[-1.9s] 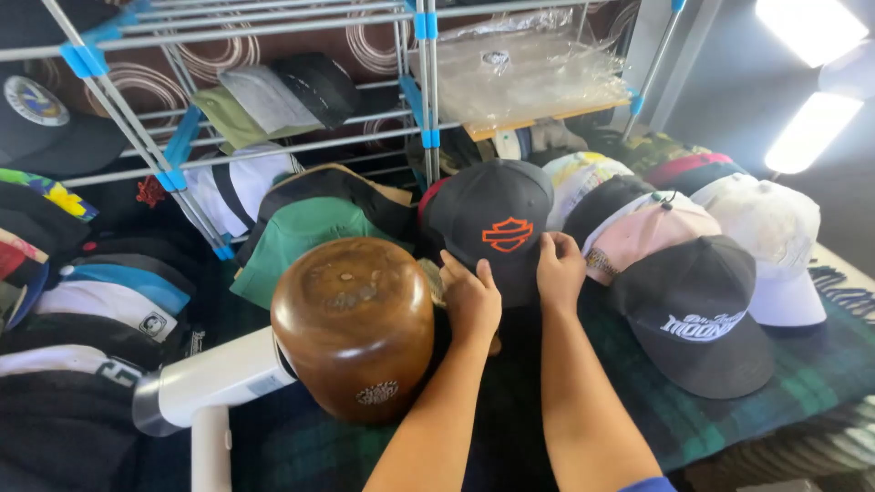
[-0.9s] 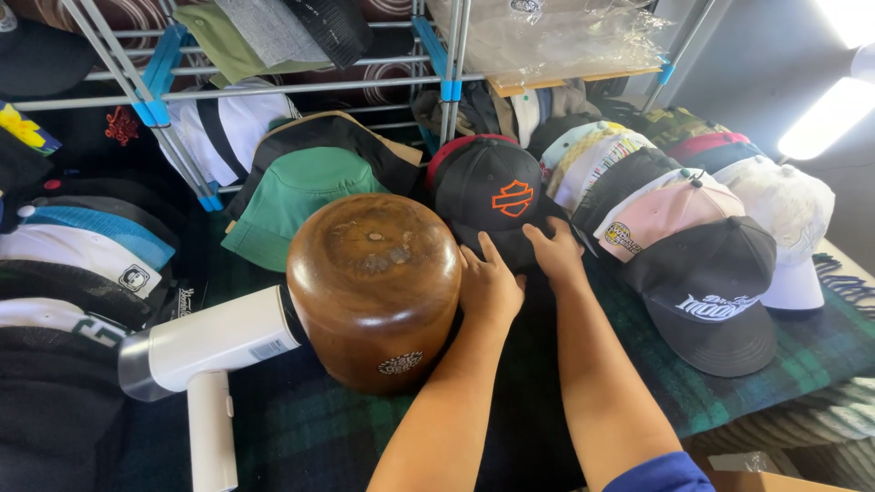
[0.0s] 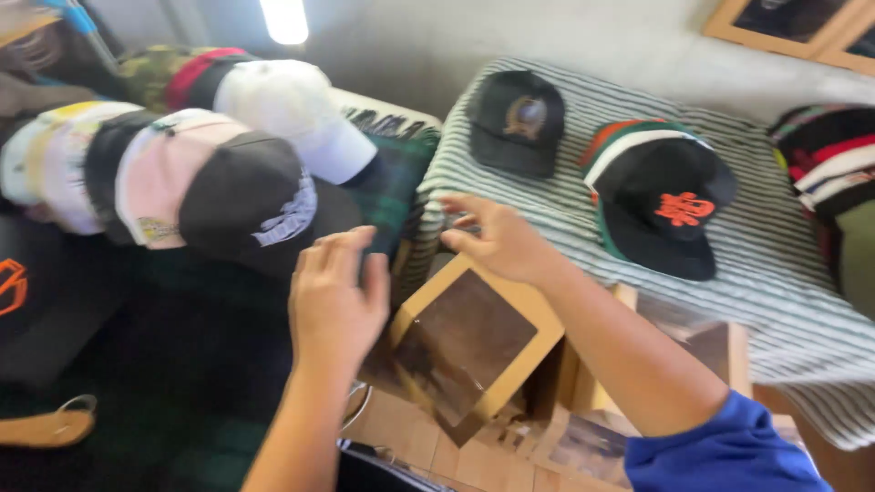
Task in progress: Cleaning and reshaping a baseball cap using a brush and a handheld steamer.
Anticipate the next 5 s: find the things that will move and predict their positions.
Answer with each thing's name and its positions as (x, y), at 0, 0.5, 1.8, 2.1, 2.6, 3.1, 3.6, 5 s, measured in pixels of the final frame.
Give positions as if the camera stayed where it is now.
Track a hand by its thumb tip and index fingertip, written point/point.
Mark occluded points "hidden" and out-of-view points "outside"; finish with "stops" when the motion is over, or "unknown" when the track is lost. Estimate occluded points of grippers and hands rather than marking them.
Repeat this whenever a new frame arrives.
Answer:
black cap with orange script lettering: (666, 202) (693, 203) hidden hidden outside outside outside outside
left hand: (377, 258)/(373, 232) (629, 262)/(635, 231) outside outside outside outside outside outside
right hand: (446, 236)/(439, 198) (678, 303)/(684, 248) outside outside outside outside outside outside

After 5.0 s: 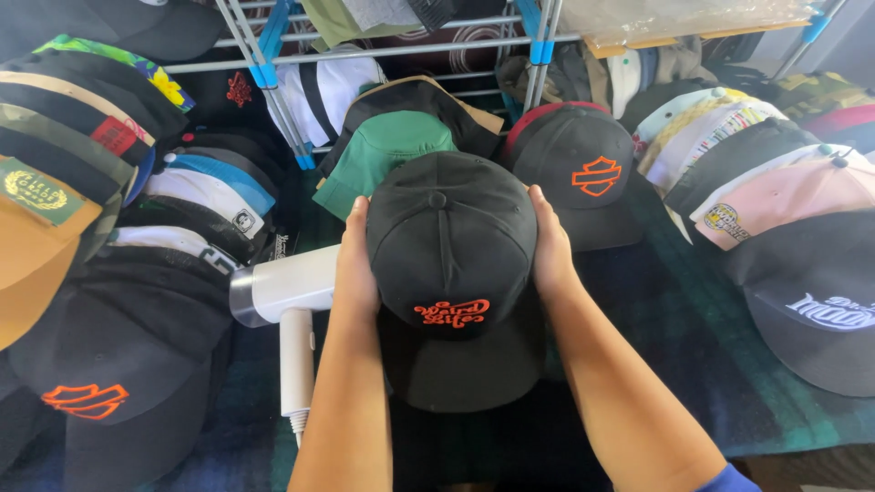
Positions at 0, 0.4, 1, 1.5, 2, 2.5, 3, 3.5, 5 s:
black cap with orange script lettering: (454, 276) (461, 275) (454, 278) (444, 279) (446, 288) (443, 288) (446, 289) (456, 295) (446, 287)
wooden bristle brush: hidden hidden (556, 277) (534, 188) (468, 165) (453, 99) (369, 224) (314, 224) (436, 181)
left hand: (367, 193)/(389, 192) (382, 183)/(401, 190) (362, 223)/(371, 171) (340, 209)/(371, 179) (336, 210)/(378, 192) (322, 214)/(378, 194) (313, 216)/(378, 190) (287, 217)/(373, 179) (345, 219)/(375, 188)
right hand: (531, 182)/(507, 192) (512, 219)/(510, 199) (541, 250)/(534, 225) (540, 225)/(537, 220) (500, 141)/(478, 131) (501, 72)/(478, 73) (387, 151)/(402, 169) (350, 195)/(347, 213) (533, 177)/(451, 157)

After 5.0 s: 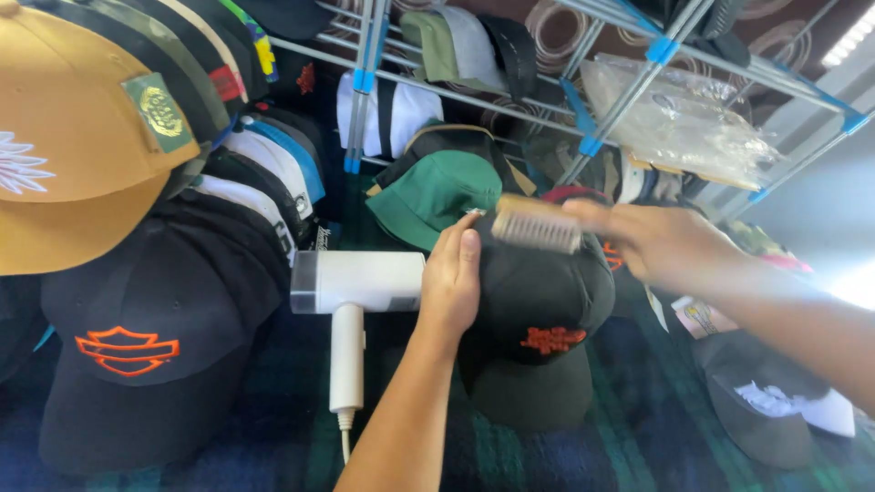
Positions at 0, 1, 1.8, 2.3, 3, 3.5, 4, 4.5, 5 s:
wooden bristle brush: (563, 224) (562, 285) (611, 234) (631, 249) (607, 219) (609, 324) (586, 414) (564, 392) (593, 299)
left hand: (467, 233)/(477, 213) (459, 243)/(469, 226) (459, 244)/(466, 230) (460, 245)/(467, 231) (453, 242)/(461, 230) (461, 247)/(466, 232) (470, 243)/(473, 219) stops
right hand: (630, 243)/(566, 208) (624, 294)/(610, 301) (637, 251)/(622, 223) (655, 278)/(639, 239) (628, 246)/(607, 220) (618, 357)/(613, 318) (610, 460)/(595, 415) (606, 408)/(560, 398) (636, 347)/(602, 316)

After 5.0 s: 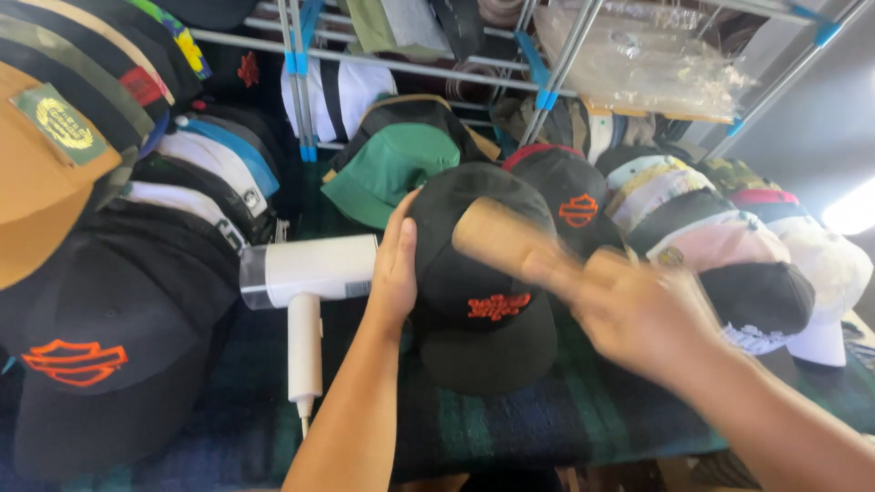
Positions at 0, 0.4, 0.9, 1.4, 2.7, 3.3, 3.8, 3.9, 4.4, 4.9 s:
black cap with orange script lettering: (484, 280) (488, 271) (487, 290) (497, 271) (527, 291) (531, 285) (532, 283) (530, 281) (516, 277) (509, 277)
wooden bristle brush: (526, 256) (550, 168) (371, 235) (387, 225) (581, 276) (575, 235) (568, 233) (564, 231) (499, 152) (396, 117)
left hand: (406, 220)/(417, 191) (415, 224)/(417, 194) (400, 223)/(414, 181) (402, 226)/(400, 272) (520, 265)/(602, 277) (548, 237)/(573, 211) (541, 236)/(562, 209) (537, 237)/(557, 207) (475, 153)/(500, 135) (388, 120)/(383, 119)
right hand: (572, 298)/(536, 272) (586, 184)/(556, 151) (433, 237)/(413, 225) (575, 234)/(533, 188) (578, 221)/(536, 191) (571, 219)/(541, 183) (574, 217)/(543, 182) (574, 217)/(544, 181) (570, 216)/(539, 184) (569, 215)/(537, 184)

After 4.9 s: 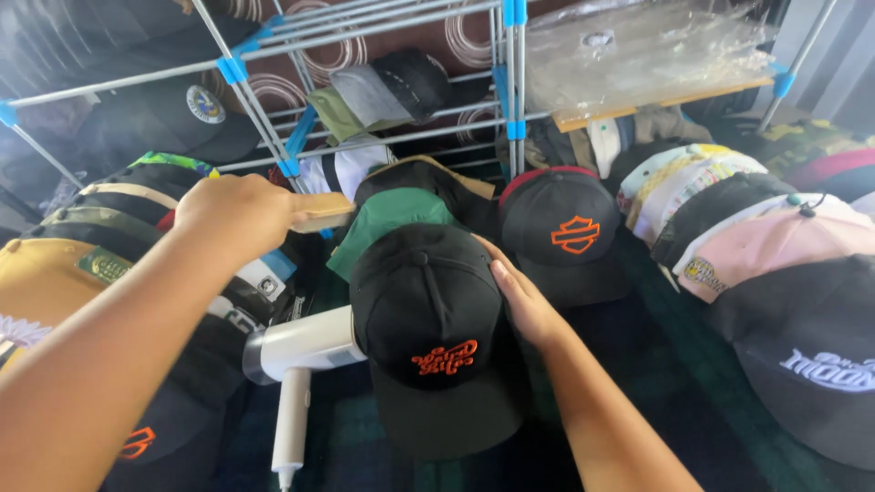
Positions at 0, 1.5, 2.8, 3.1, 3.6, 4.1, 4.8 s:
black cap with orange script lettering: (435, 335) (433, 336) (435, 334) (435, 330) (440, 331) (450, 372) (426, 323)
wooden bristle brush: (304, 212) (313, 252) (380, 217) (472, 214) (461, 202) (523, 325) (513, 388)
left hand: (290, 219)/(296, 216) (281, 274)/(309, 245) (382, 212)/(355, 211) (472, 205)/(450, 220) (432, 212)/(448, 181) (540, 272)/(544, 272) (510, 368)/(497, 343)
right hand: (493, 257)/(466, 229) (488, 258)/(461, 235) (488, 257)/(472, 236) (501, 312)/(470, 259) (501, 350)/(477, 271) (524, 295)/(507, 270) (524, 281)/(509, 270)

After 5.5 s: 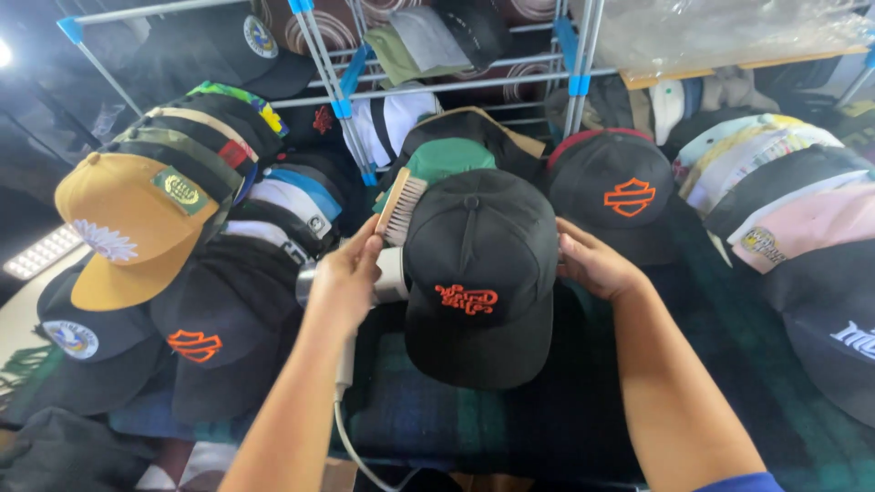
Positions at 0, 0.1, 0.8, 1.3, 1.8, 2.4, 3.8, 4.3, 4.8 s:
wooden bristle brush: (387, 225) (389, 264) (459, 378) (554, 344) (645, 253) hidden (608, 285) stops
white handheld steamer: (369, 277) (369, 277) (369, 277) (369, 277) (369, 277) (352, 286) (336, 276) (334, 275) (331, 237)
left hand: (376, 242)/(379, 224) (383, 274)/(390, 260) (445, 418)/(449, 380) (542, 372)/(555, 339) (610, 318)/(627, 248) (372, 328)/(338, 321) (363, 325)/(356, 321) (369, 328)/(361, 326) (360, 293)/(349, 296)
right hand: (559, 235)/(541, 214) (559, 245)/(538, 214) (557, 251)/(529, 229) (561, 258)/(529, 232) (664, 274)/(594, 245) (539, 265)/(541, 227) (560, 217)/(527, 192) (560, 213)/(530, 194) (563, 207)/(527, 191)

